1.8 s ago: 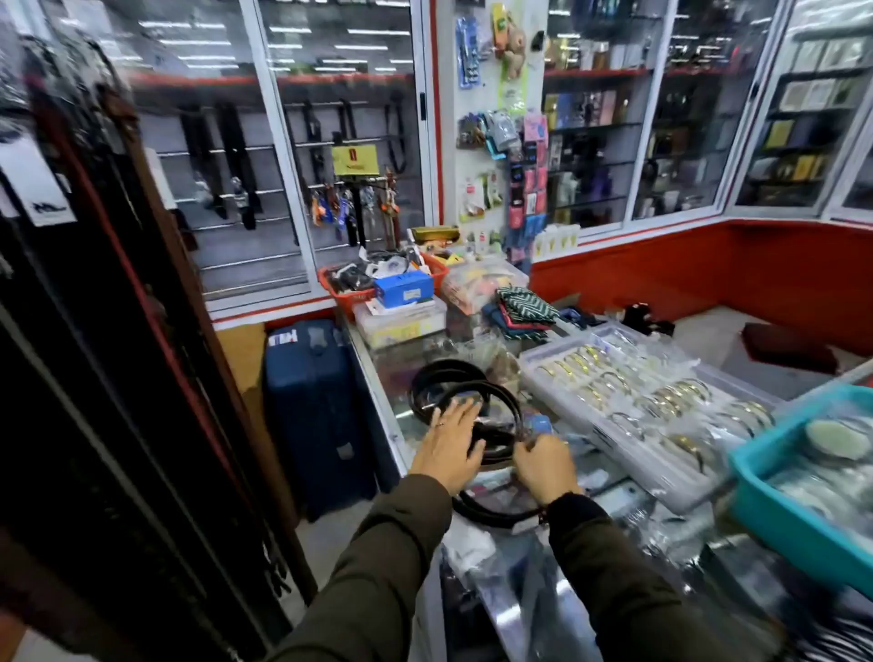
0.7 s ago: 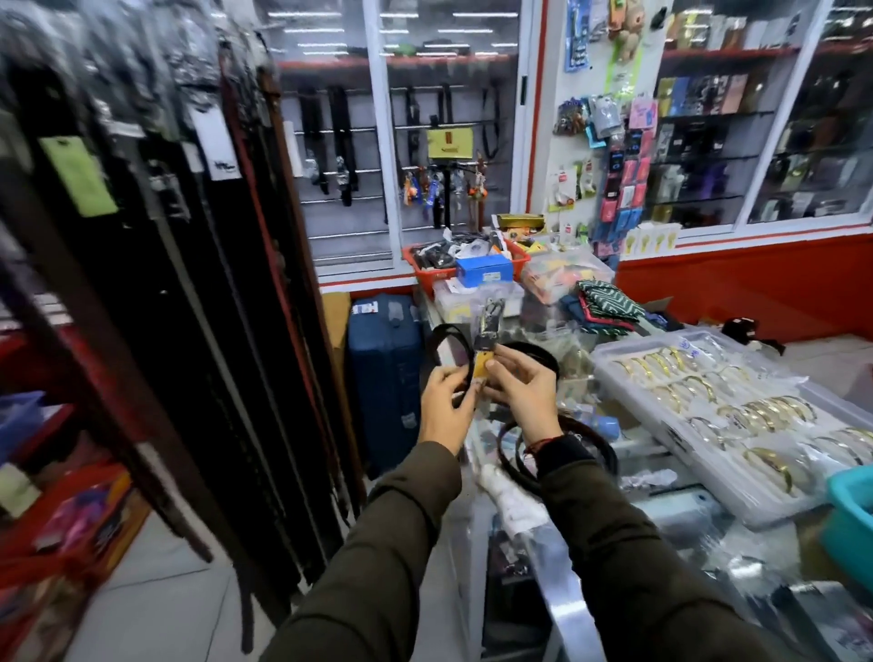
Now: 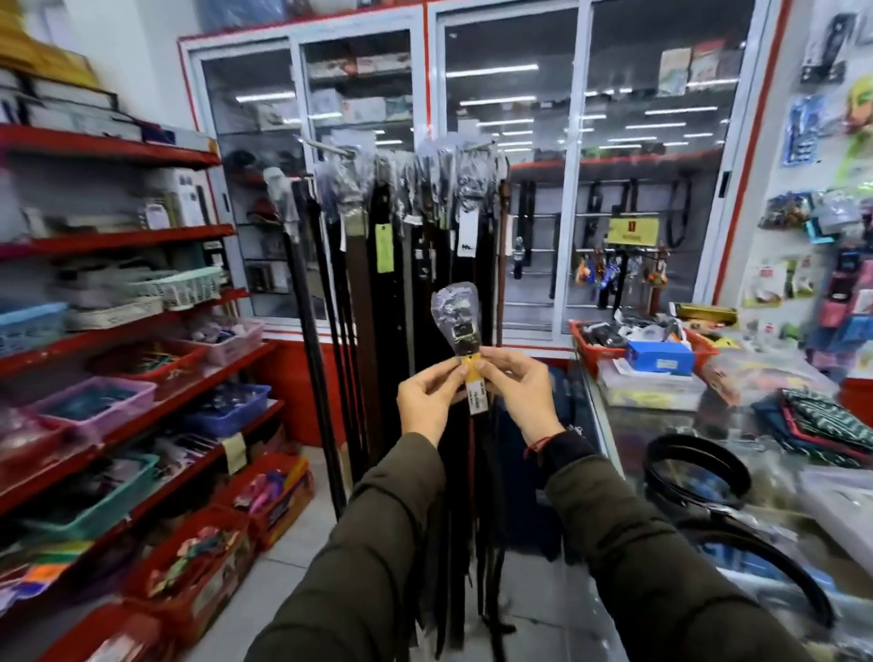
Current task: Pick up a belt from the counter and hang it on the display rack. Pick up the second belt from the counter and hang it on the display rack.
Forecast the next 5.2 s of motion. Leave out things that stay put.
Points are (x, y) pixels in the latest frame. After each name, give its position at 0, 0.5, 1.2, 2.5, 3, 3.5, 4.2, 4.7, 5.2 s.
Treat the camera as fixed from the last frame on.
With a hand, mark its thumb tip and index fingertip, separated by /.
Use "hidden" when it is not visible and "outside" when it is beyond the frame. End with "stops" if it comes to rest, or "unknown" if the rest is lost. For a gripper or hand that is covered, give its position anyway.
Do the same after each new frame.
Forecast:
dark belt with yellow tag: (479, 450) (366, 351) (337, 327) (341, 345) stops
dark belt with yellow tag: (747, 571) (747, 571) (747, 571) (747, 571) (740, 564) (727, 539) (538, 523) (449, 450) (381, 337)
left hand: (464, 371)/(463, 361) (333, 227)/(330, 219) (308, 198)/(309, 197) (622, 505)/(613, 456) (786, 638)/(782, 641) (740, 579)/(754, 571) (542, 453)/(539, 453) (444, 372)/(441, 362) (353, 229)/(347, 223)
right hand: (479, 366)/(477, 352) (351, 222)/(355, 207) (327, 204)/(332, 198) (697, 548)/(760, 537) (820, 661)/(816, 644) (768, 571)/(775, 568) (551, 435)/(555, 420) (457, 356)/(459, 342) (362, 212)/(365, 201)

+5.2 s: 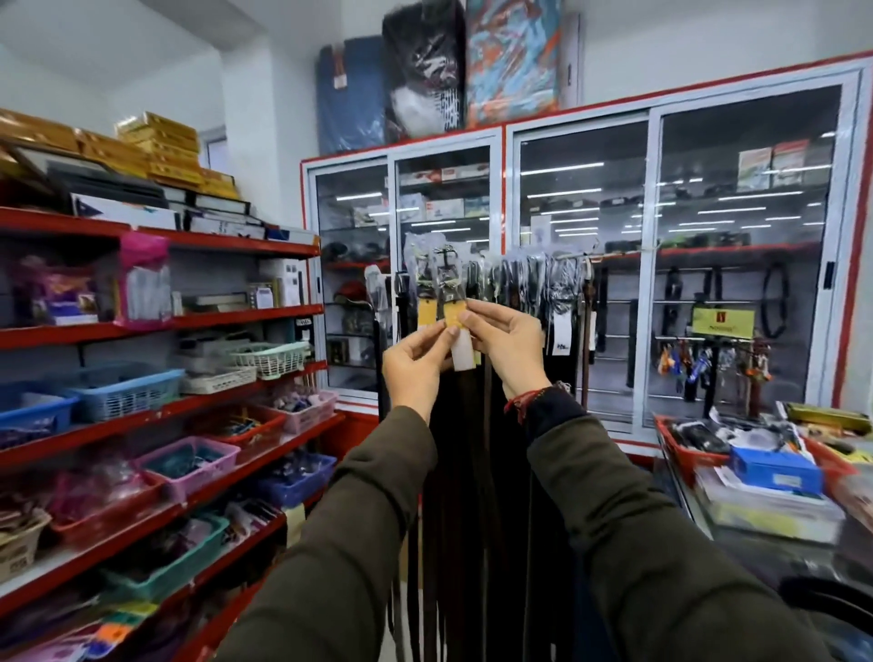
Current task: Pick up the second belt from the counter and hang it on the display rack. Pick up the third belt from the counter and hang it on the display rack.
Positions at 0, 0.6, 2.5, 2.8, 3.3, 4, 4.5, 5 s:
dark belt with yellow tag: (472, 437) (423, 427) hidden hidden (442, 397) stops
black belt with wrapped buckle: (832, 607) hidden (845, 624) (806, 621) (718, 639) (610, 555) (596, 430) (597, 424)
left hand: (454, 334)/(448, 327) (415, 312)/(417, 315) outside outside (720, 598)/(715, 587) (606, 454)/(600, 443) (599, 310)/(589, 308) (586, 303)/(579, 310)
right hand: (464, 319)/(465, 308) (425, 308)/(428, 304) outside outside (737, 611)/(744, 599) (633, 465)/(635, 439) (617, 324)/(619, 308) (608, 315)/(608, 299)

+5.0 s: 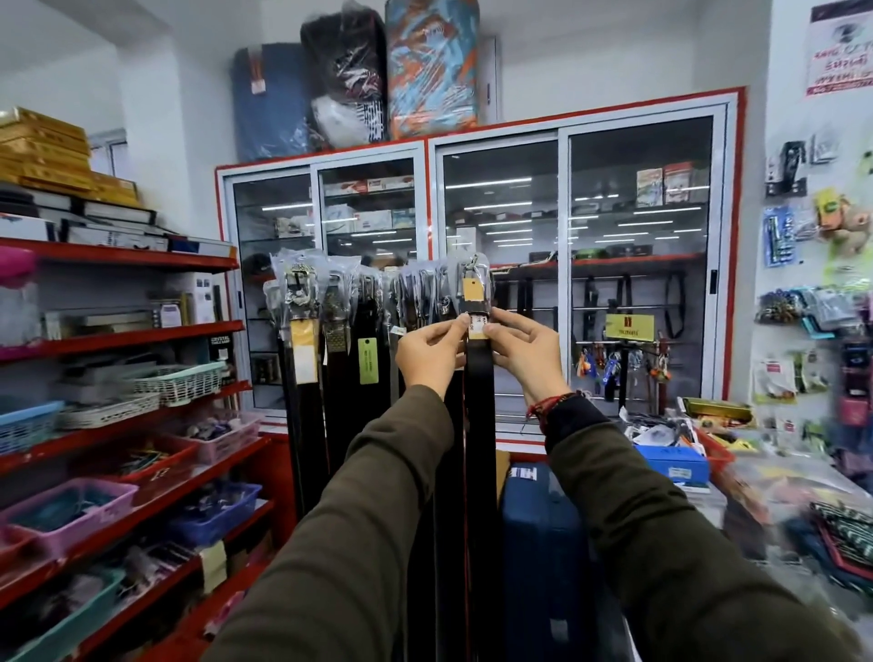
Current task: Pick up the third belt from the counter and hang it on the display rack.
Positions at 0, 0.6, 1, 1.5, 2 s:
black belt with wrapped buckle: (480, 444) (452, 411) stops
left hand: (467, 319)/(464, 326) (458, 329)/(449, 277) (447, 328)/(444, 283) (321, 323)/(316, 275) (313, 337)/(307, 294)
right hand: (487, 331)/(491, 314) (471, 320)/(479, 277) (458, 325)/(466, 284) (357, 327)/(367, 284) (327, 339)/(333, 298)

